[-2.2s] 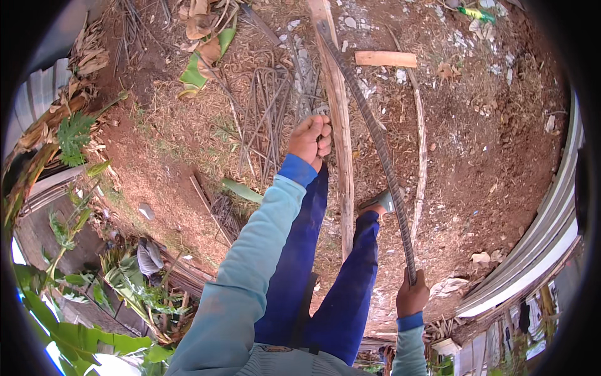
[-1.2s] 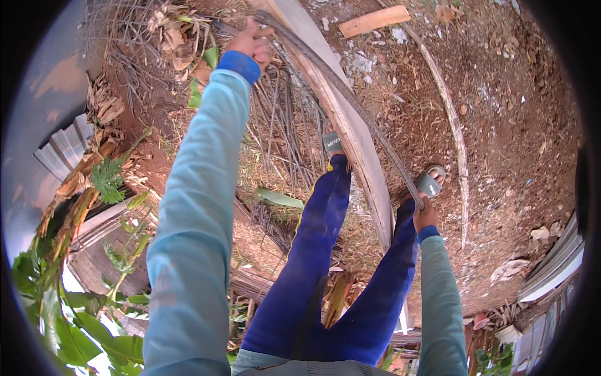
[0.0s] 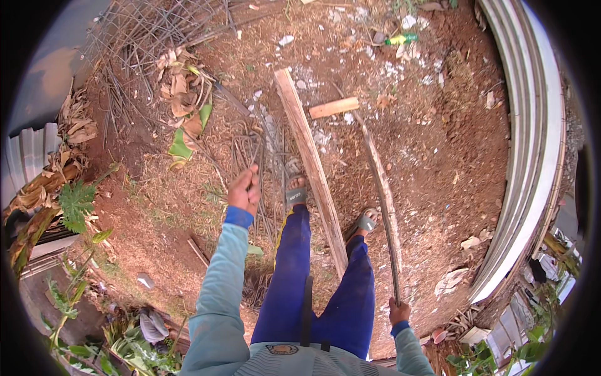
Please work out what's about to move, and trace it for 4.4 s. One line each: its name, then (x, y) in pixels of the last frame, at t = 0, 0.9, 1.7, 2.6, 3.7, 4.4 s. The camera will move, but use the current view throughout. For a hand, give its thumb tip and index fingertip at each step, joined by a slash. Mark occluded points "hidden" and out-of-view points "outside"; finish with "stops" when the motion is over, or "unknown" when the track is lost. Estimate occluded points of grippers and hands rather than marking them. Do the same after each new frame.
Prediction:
ribbed steel crowbar: (387, 202) (405, 293) hidden (298, 304) hidden hidden
left hand: (247, 172)/(254, 169) (233, 208)/(241, 212) (260, 185)/(259, 193) (298, 195)/(292, 207) (300, 166)/(293, 172) (325, 208)/(321, 211)
right hand: (390, 298)/(393, 308) (359, 332)/(358, 327) (278, 333)/(277, 330) (272, 310)/(272, 307) (268, 281)/(267, 277) (267, 298)/(266, 295)

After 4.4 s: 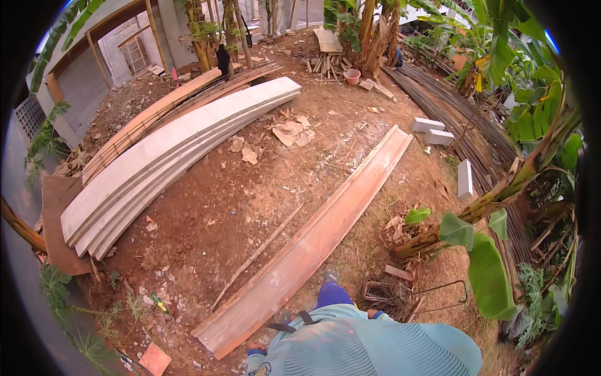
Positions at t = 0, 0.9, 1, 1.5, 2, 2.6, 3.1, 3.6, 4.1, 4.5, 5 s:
ribbed steel crowbar: hidden (371, 262) (370, 257) hidden hidden hidden (352, 130) (359, 117) (364, 106) (367, 100) hidden
left hand: (250, 335)/(253, 336) (263, 282)/(263, 282) (263, 277)/(264, 277) (263, 209)/(269, 214) (255, 153)/(260, 156) (272, 145)/(276, 147) (290, 107)/(292, 108) (296, 88)/(299, 90) (314, 82)/(315, 82) (328, 75)/(328, 75) (347, 60)/(348, 63)
right hand: (362, 320)/(364, 319) (376, 286)/(378, 286) (376, 282)/(379, 282) (358, 238)/(360, 241) (341, 189)/(342, 194) (353, 163)/(353, 167) (349, 135)/(350, 138) (348, 112)/(349, 116) (359, 103)/(360, 106) (364, 103)/(364, 106) (360, 89)/(360, 93)

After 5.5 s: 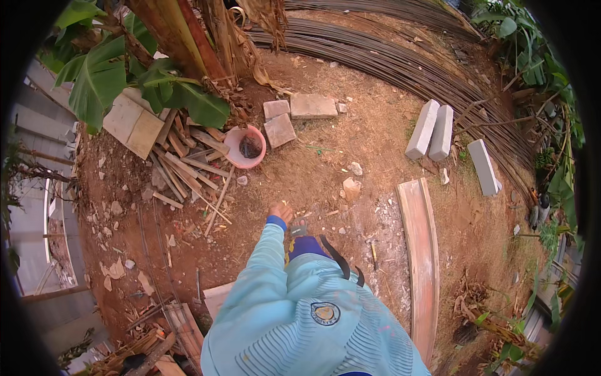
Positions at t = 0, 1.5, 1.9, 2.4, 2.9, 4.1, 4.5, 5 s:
ribbed steel crowbar: hidden hidden hidden (390, 264) (374, 265) hidden (378, 265) (374, 270)
long wooden formwork board: (423, 268) (423, 268) (423, 268) (423, 268) (433, 233) (428, 240) (438, 248) (444, 270)
left hand: (269, 203)/(277, 205) (384, 165)/(382, 170) (409, 174)/(405, 175) (417, 179)/(413, 178) (425, 197)/(422, 192) (421, 206)/(418, 197) (423, 203)/(425, 195) (419, 204)/(425, 199)
right hand: (360, 302)/(361, 303) (329, 291)/(323, 294) (351, 268)/(344, 270) (391, 280)/(385, 282) (394, 283)/(388, 286) unknown

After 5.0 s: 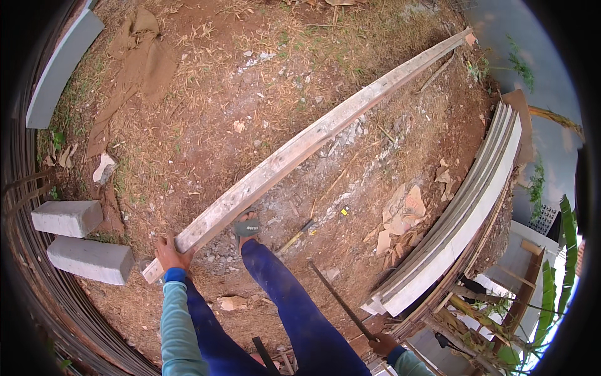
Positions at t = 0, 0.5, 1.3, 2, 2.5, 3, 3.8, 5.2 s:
ribbed steel crowbar: (342, 303) (344, 298) (358, 241) (339, 191) (318, 212) (309, 221) (294, 215) (276, 176)
long wooden formwork board: (319, 133) (298, 171) (283, 193) (284, 203) (274, 207) stops
left hand: (194, 249)/(173, 236) (209, 264)/(194, 252) (207, 261)/(203, 251) (209, 265)/(200, 259) (236, 263)/(232, 257) (249, 258)/(248, 250) (269, 225)/(277, 210) (227, 265)/(235, 263)
right hand: (368, 342)/(369, 343) (358, 320)/(357, 321) (438, 307)/(434, 301) (449, 186)/(453, 185) (440, 207)/(450, 211) (431, 218)/(449, 220) (409, 188)/(423, 174) (330, 117)/(325, 116)

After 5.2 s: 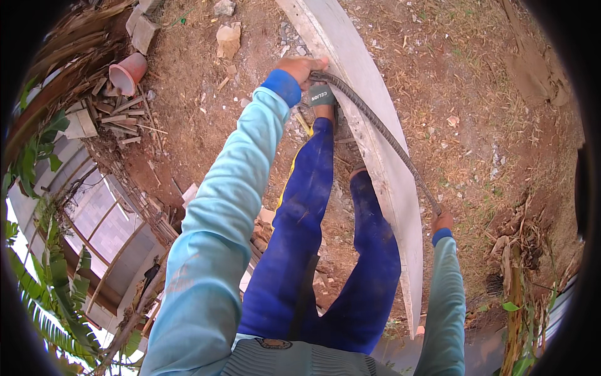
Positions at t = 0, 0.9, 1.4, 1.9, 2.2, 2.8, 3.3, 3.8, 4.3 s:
ribbed steel crowbar: (387, 134) (385, 198) (383, 189) (385, 189) (391, 177) (384, 200) (386, 181) (404, 171) (400, 174)
left hand: (324, 60)/(321, 69) (350, 153)/(360, 149) (368, 148)/(381, 160) (370, 148)/(376, 161) (377, 148)/(374, 168) (367, 153)/(376, 165) (376, 149)/(372, 170) (395, 145)/(386, 167) (388, 144)/(379, 168)
right hand: (433, 214)/(434, 208) (380, 346)/(389, 344) (393, 321)/(396, 321) (399, 317)/(399, 324) (426, 281)/(428, 287) (400, 328)/(403, 334) (405, 296)/(407, 301) (419, 279)/(419, 282) (422, 279)/(421, 284)

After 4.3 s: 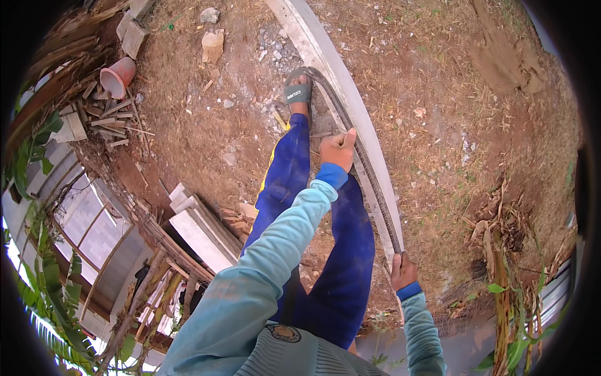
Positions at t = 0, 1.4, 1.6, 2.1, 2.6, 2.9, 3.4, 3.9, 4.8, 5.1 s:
ribbed steel crowbar: (364, 158) (377, 162) (392, 196) (389, 201) (379, 197) (375, 191) (376, 168) (370, 162) (388, 212) (379, 218)
left hand: (351, 132)/(344, 153) (277, 85)/(286, 91) (291, 131)/(301, 134) (294, 174)/(304, 183) (344, 178)/(352, 183) (369, 182)/(364, 192) (310, 128)/(322, 136) (328, 110)/(333, 116) (319, 128)/(322, 133) (318, 156)/(324, 144)
right hand: (395, 255)/(396, 261) (410, 261)/(410, 269) (406, 296)/(404, 304) (396, 307)/(396, 315) (385, 292)/(385, 298) (387, 277)/(386, 281) (401, 250)/(401, 248) (399, 237)/(402, 231) (407, 302)/(406, 310) (390, 319)/(393, 323)

